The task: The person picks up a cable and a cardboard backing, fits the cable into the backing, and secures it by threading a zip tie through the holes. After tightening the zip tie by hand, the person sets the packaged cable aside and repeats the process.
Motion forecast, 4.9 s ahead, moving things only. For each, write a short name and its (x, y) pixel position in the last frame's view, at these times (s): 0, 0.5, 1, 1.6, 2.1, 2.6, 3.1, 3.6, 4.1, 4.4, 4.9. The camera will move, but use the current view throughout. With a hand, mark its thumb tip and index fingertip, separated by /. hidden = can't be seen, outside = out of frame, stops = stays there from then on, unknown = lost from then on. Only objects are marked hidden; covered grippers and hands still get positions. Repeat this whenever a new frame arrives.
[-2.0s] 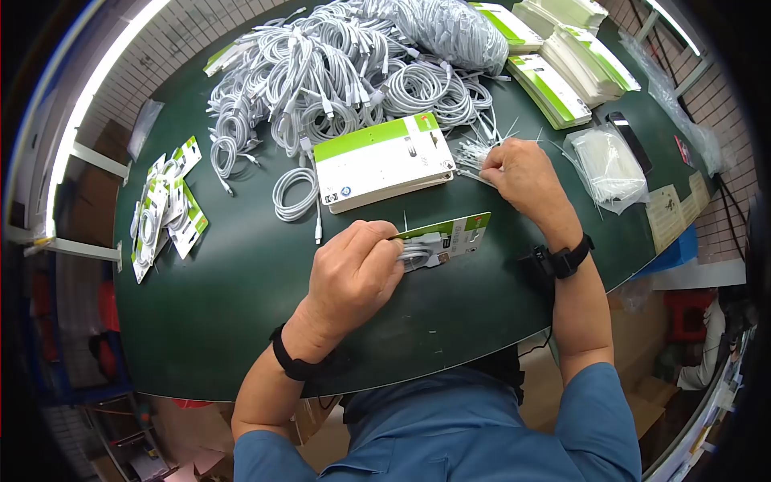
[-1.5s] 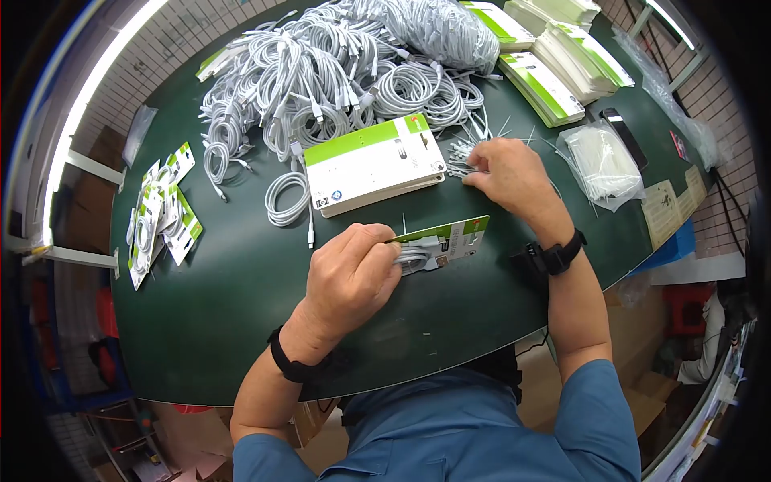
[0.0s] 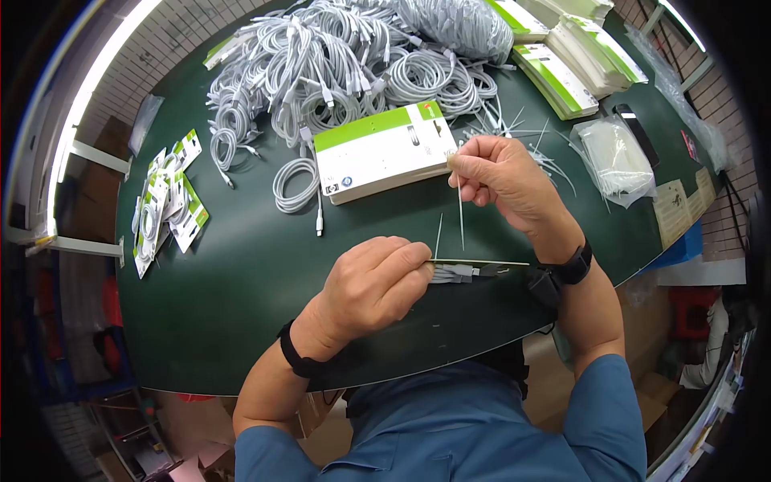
green and white backing card with coiled cable: (464, 270) (462, 267) (464, 267) (464, 266) (470, 265) (467, 262) (435, 251) (414, 250) (425, 257) (426, 260) (431, 263)
white zip tie: (460, 207) (446, 204) (440, 213) (440, 273) (460, 293) (460, 277) (424, 196) (413, 198) (414, 208) (412, 203) (413, 197)
left hand: (419, 277)/(423, 270) (415, 270)/(420, 265) (415, 268)/(418, 265) (414, 269)/(418, 266) (420, 277)/(407, 280) (418, 268)/(422, 265) (400, 250)/(400, 233) (394, 240)/(394, 223) (398, 241)/(401, 227) (402, 242)/(406, 228) (405, 245)/(412, 229)
right hand: (452, 157)/(453, 167) (441, 172)/(443, 183) (436, 186)/(439, 198) (425, 226)/(431, 235) (429, 235)/(435, 232) (420, 240)/(416, 236) (457, 201)/(447, 175) (426, 233)/(428, 213) (409, 219)/(417, 211) (403, 210)/(413, 204) (402, 206)/(414, 201)

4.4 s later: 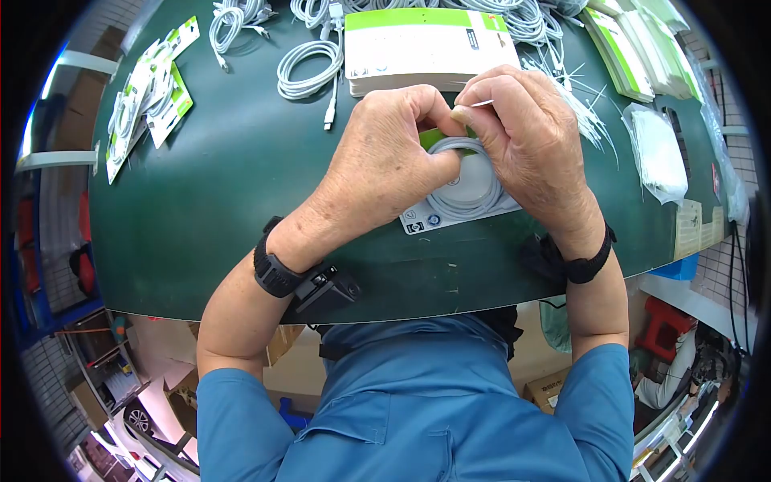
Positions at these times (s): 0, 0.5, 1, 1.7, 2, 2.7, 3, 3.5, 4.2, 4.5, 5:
green and white backing card with coiled cable: (466, 183) (471, 188) (466, 185) (466, 174) (458, 163) (451, 171) (442, 167) (492, 159) (508, 196) (511, 200) (507, 185)
white zip tie: (475, 106) (476, 99) (474, 137) (475, 148) (468, 148) (461, 148) (447, 143) (442, 145) (483, 129) (488, 125) (479, 129)
left hand: (441, 154)/(448, 138) (444, 159)/(456, 141) (449, 155)/(453, 136) (439, 151)/(455, 135) (429, 142)/(445, 127) (425, 145)/(441, 127) (426, 143)/(436, 128) (443, 148)/(449, 121) (440, 180)/(480, 152) (450, 190)/(507, 146) (473, 196)/(510, 147)
right hand: (459, 111)/(477, 106) (458, 107)/(478, 103) (467, 136)/(449, 117) (491, 165)/(479, 146) (485, 157)/(487, 155) (471, 160)/(472, 158) (460, 174)/(455, 167) (543, 88)/(539, 65) (484, 140)/(487, 121) (492, 127)/(502, 117) (489, 128)/(502, 124)

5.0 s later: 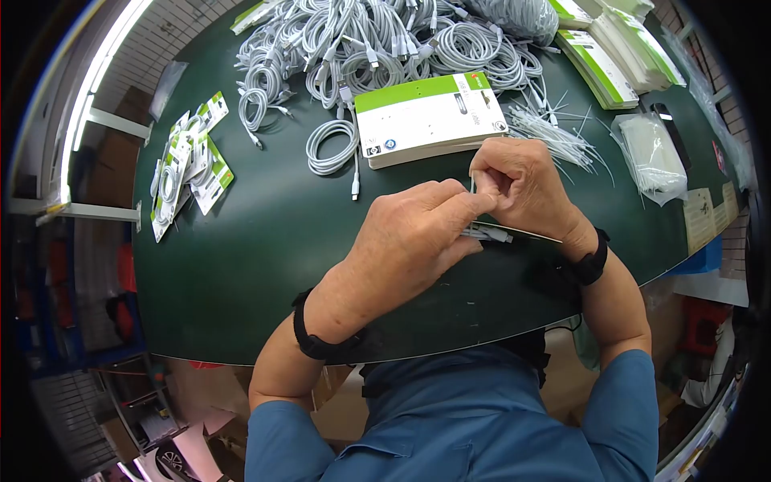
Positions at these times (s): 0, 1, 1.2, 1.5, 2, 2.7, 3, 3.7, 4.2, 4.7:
green and white backing card with coiled cable: (496, 231) (445, 131) (454, 141) (476, 130) (481, 136) (486, 134) (484, 144) (477, 119) (460, 178) (452, 176)
left hand: (472, 244)/(492, 201) (424, 141)/(406, 110) (432, 144)/(411, 109) (465, 183)/(446, 121) (467, 206)/(460, 185) (470, 211)/(465, 192) (454, 206)/(460, 187) (452, 179)/(440, 149) (456, 193)/(416, 93) (434, 168)/(429, 144)
right hand: (481, 184)/(490, 179) (471, 157)/(450, 145) (466, 157)/(444, 143) (487, 128)/(466, 128) (482, 144)/(468, 138) (480, 149)/(468, 133) (489, 143)/(471, 131) (497, 143)/(496, 93) (480, 184)/(473, 116) (481, 181)/(476, 132)

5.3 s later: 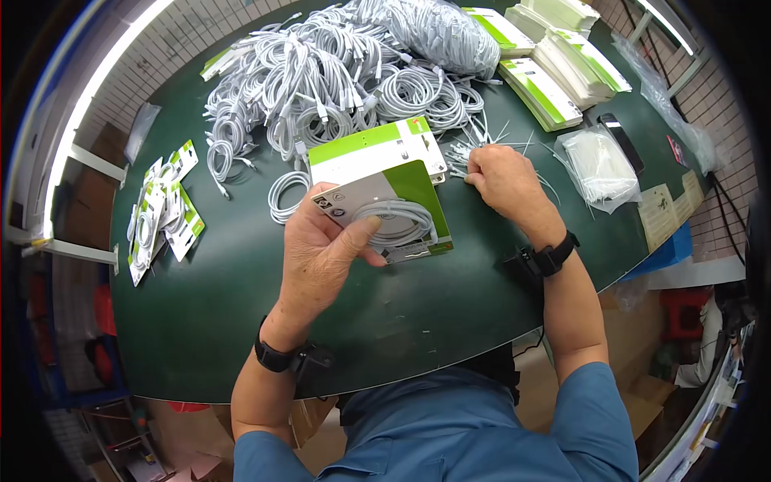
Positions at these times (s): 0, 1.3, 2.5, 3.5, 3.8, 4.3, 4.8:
green and white backing card with coiled cable: (389, 213) (341, 188) (348, 198) (384, 251) (383, 258) (385, 240) (380, 229)
white zip tie: hidden (478, 184) (430, 248) (376, 236) (375, 238) (395, 234) (393, 255)
left hand: (374, 219)/(366, 192) (358, 221)/(345, 213) (374, 240)/(359, 238) (358, 201)/(363, 201) (365, 206)/(367, 206) (368, 211)/(370, 181) (363, 211)/(363, 182)
right hand: (473, 178)/(478, 174) (446, 184)/(450, 167) (411, 245)/(399, 238) (405, 245)/(388, 237) (404, 248)/(387, 238) (398, 231)/(393, 225) (399, 270)/(391, 264)

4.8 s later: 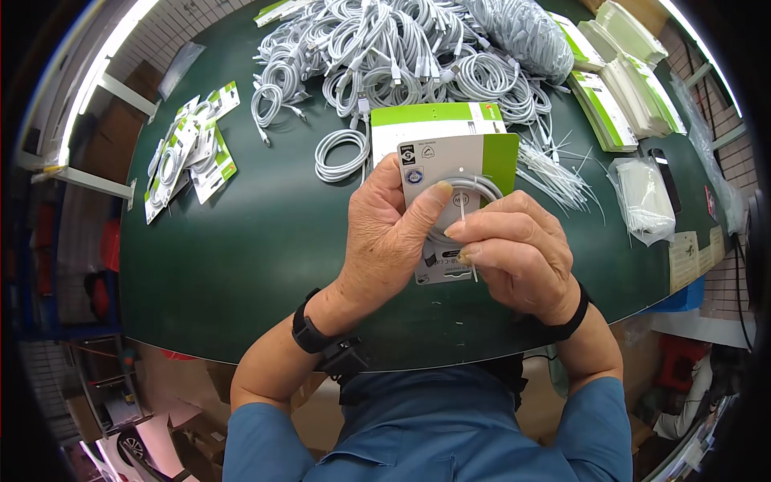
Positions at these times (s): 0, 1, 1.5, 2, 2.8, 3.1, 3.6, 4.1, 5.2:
green and white backing card with coiled cable: (455, 207) (456, 216) (463, 230) (463, 225) (463, 222) (463, 222) (466, 224) (466, 225) (464, 232)
white zip tie: (467, 239) (476, 238) (478, 194) (472, 222) (476, 223) (473, 223) (479, 225) stops
left hand: (443, 185)/(445, 154) (448, 191)/(451, 163) (461, 205)/(460, 173) (455, 204)/(454, 165) (459, 203)/(453, 175) (459, 205)/(453, 177) (459, 211)/(457, 174) (458, 210)/(456, 174) (463, 216)/(454, 186)
right hand: (466, 255)/(468, 248) (462, 224)/(479, 219) (484, 194)/(489, 180) (486, 230)/(474, 217) (492, 232)/(482, 223) (487, 231)/(481, 223) (486, 221)/(493, 216) (485, 220)/(487, 215) (485, 216)/(486, 203)

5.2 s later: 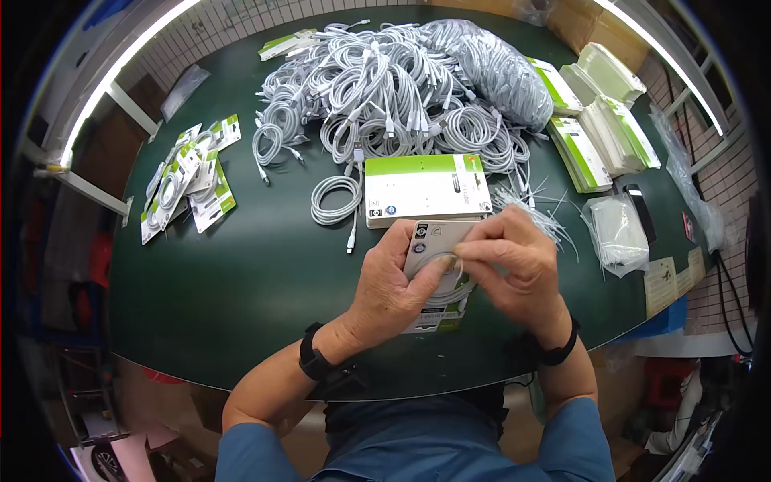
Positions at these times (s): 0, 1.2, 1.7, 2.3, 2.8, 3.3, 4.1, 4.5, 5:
green and white backing card with coiled cable: (446, 275) (466, 293) (444, 288) (455, 227) (462, 235) (419, 230) hidden hidden hidden
white zip tie: (459, 268) (466, 277) (489, 213) hidden hidden hidden hidden hidden hidden
coiled white USB cable: (335, 199) (335, 199) (335, 199) (335, 199) (335, 199) (335, 199) (339, 193) (292, 195) (436, 230)
left hand: (445, 261)/(438, 234) (460, 278)/(455, 252) (452, 261)/(435, 238) (455, 276)/(461, 243) (458, 271)/(460, 250) (400, 286)/(405, 281) (368, 232)/(353, 201) (306, 210)/(294, 207) (431, 271)/(443, 259)
right hand: (464, 261)/(465, 250) (462, 232)/(484, 234) (490, 199)/(488, 196) (477, 222)/(464, 205) (481, 230)/(470, 215) (485, 234)/(468, 192) (456, 236)/(443, 231) (454, 243)/(443, 238) (490, 227)/(456, 211)

